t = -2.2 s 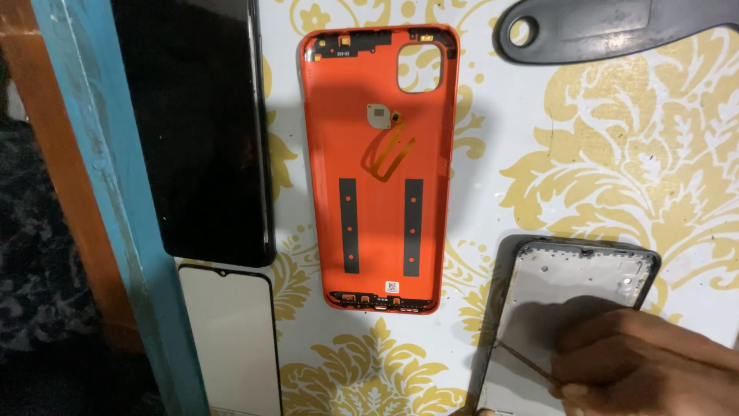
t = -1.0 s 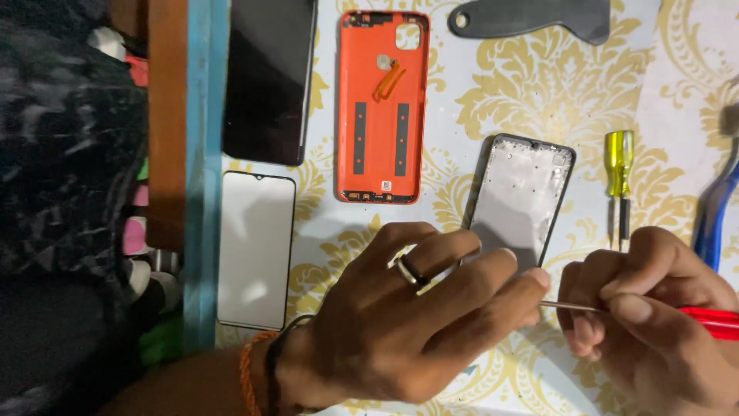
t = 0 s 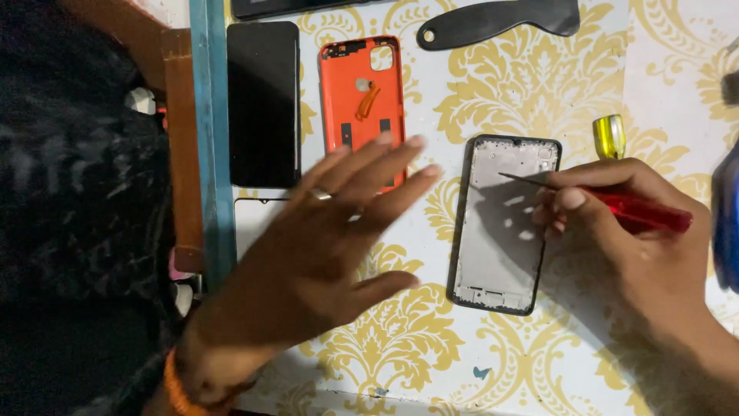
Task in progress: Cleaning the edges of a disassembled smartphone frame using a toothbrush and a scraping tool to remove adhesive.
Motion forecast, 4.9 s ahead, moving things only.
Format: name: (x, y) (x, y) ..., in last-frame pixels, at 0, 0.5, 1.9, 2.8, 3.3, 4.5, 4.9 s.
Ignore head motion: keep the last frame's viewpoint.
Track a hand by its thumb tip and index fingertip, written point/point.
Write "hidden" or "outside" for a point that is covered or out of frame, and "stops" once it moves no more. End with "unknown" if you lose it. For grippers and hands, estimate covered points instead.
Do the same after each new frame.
red-handled screwdriver: (598, 200) (550, 256) (535, 278) (525, 280) (534, 280) (515, 288) (534, 290)
left hand: (406, 282)/(425, 172) (463, 267)/(493, 130) (461, 261)/(482, 133) stops
right hand: (564, 200)/(560, 186) (530, 272)/(529, 252) (514, 284)/(521, 276) (501, 281)/(524, 277) (513, 292)/(511, 278) (482, 279)/(516, 289) (516, 295)/(515, 287)

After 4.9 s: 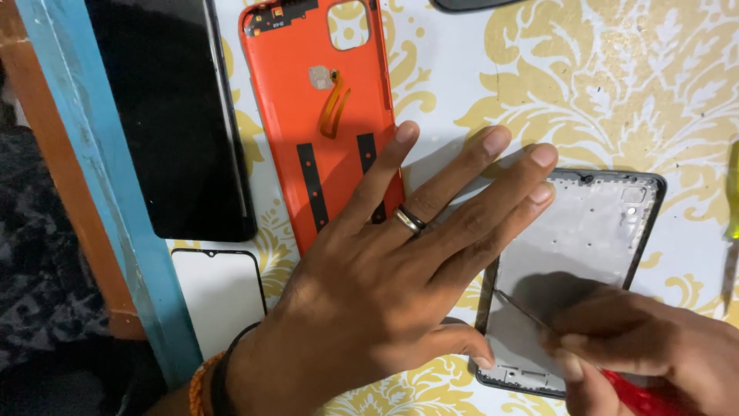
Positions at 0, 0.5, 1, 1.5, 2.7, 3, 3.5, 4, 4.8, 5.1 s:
red-handled screwdriver: (595, 367) (590, 360) (586, 376) (590, 365) (600, 357) (596, 364) (599, 359) (594, 376) (576, 411) (585, 410)
black-edged silver smartphone frame: (567, 283) (565, 282) (563, 284) (565, 287) (571, 292) (570, 293) (570, 294) (568, 296) (567, 298) (573, 300)
left hand: (492, 359)/(539, 191) (489, 365)/(539, 188) (491, 363)/(535, 193) (502, 371)/(538, 194) (508, 374)/(540, 195) (509, 373)/(543, 197) (508, 374)/(544, 199) (501, 372)/(543, 201) (506, 375)/(541, 203) (503, 347)/(546, 203)
right hand: (568, 370)/(567, 359) (547, 359)/(588, 357) (544, 364)/(573, 369) (547, 357)/(579, 355) (556, 360)/(579, 350) (548, 359)/(575, 355) (556, 364)/(574, 350) (548, 362)/(577, 373) (534, 389)/outside (541, 388)/outside

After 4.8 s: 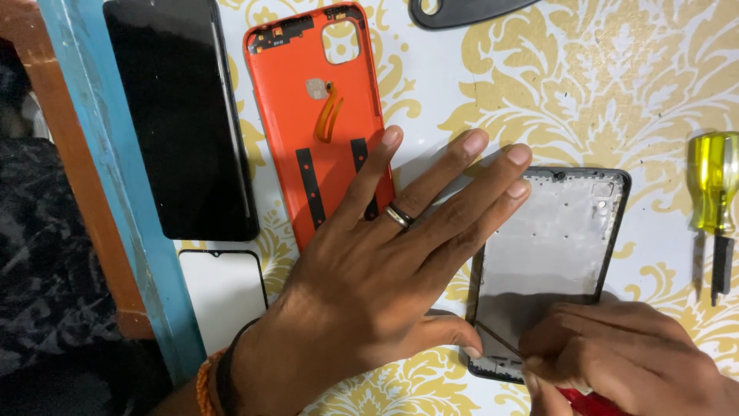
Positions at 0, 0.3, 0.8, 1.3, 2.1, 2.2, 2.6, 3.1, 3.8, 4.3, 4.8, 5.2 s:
red-handled screwdriver: (562, 389) (569, 386) (573, 410) outside (642, 389) (643, 390) outside outside outside outside (655, 246) (587, 306)
black-edged silver smartphone frame: (545, 275) (551, 277) (544, 296) (543, 298) (572, 328) (572, 328) (572, 328) (572, 328) (572, 328) (542, 263) (562, 252) (540, 237)
left hand: (494, 354)/(517, 186) (490, 327)/(521, 186) (476, 301)/(518, 194) (475, 302)/(521, 197) (513, 391)/(544, 343) (525, 398)/(535, 356) (396, 321)/(428, 331) (260, 200)/(238, 157) outside (473, 331)/(541, 193) (475, 286)/(543, 171) (453, 276)/(512, 166)
right hand: (523, 371)/(568, 395) (529, 368)/(569, 394) (534, 389)/(562, 409) (534, 405)/outside (589, 374)/(621, 388) (592, 376)/(624, 389) outside outside outside outside (612, 250)/(623, 226) (548, 311)/(568, 304)

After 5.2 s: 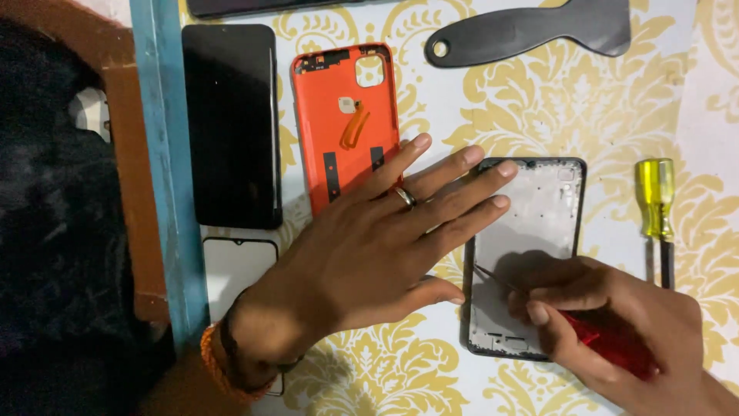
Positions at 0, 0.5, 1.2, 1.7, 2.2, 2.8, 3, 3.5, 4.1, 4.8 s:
red-handled screwdriver: (566, 319) (568, 325) (552, 330) (552, 330) (547, 338) (543, 347) (548, 338) (544, 356) (542, 362) (549, 364)
black-edged silver smartphone frame: (524, 257) (518, 245) (513, 242) (513, 244) (514, 250) (513, 254) stops
left hand: (452, 292)/(500, 198) (453, 290)/(490, 188) (455, 283)/(487, 184) (453, 279)/(485, 189) (452, 266)/(488, 193) (450, 266)/(489, 197) (452, 266)/(490, 198) (449, 263)/(488, 199) stops
right hand: (534, 325)/(550, 318) (546, 330)/(537, 320) (522, 332)/(551, 326) (525, 330)/(546, 326) (512, 334)/(542, 343) (506, 344)/(535, 353) (512, 346)/(536, 344) (505, 350)/(535, 360) (506, 354)/(526, 368) (507, 358)/(533, 368)

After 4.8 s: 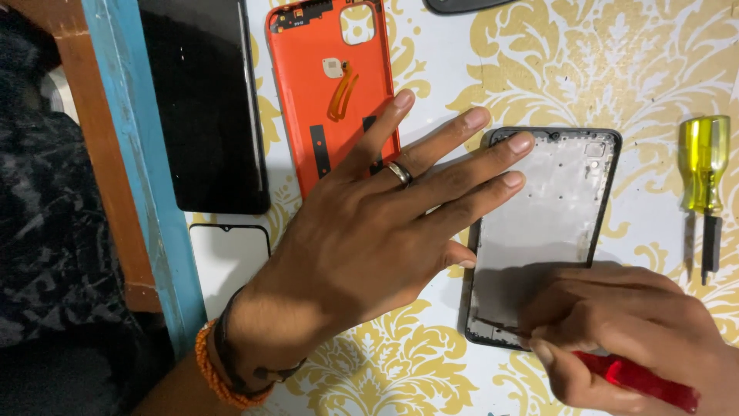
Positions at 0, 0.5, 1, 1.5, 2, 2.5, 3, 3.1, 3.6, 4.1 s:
red-handled screwdriver: (580, 358) (569, 363) (571, 356) (638, 359) (559, 373) (555, 375) (554, 374) (556, 385) (555, 373) (556, 371)
left hand: (465, 243)/(516, 172) (466, 241)/(516, 174) (469, 245)/(514, 172) (470, 249)/(518, 178) (489, 276)/(520, 182) (484, 273)/(517, 182) (482, 270)/(517, 183) (479, 269)/(517, 183) stops
right hand: (529, 350)/(561, 363) (527, 350)/(552, 367) (522, 346)/(551, 355) (600, 365)/(610, 335) (524, 373)/(536, 359) (523, 382)/(528, 365) (523, 383)/(533, 368) (520, 386)/(536, 376) (522, 380)/(533, 368) (521, 379)/(524, 363)

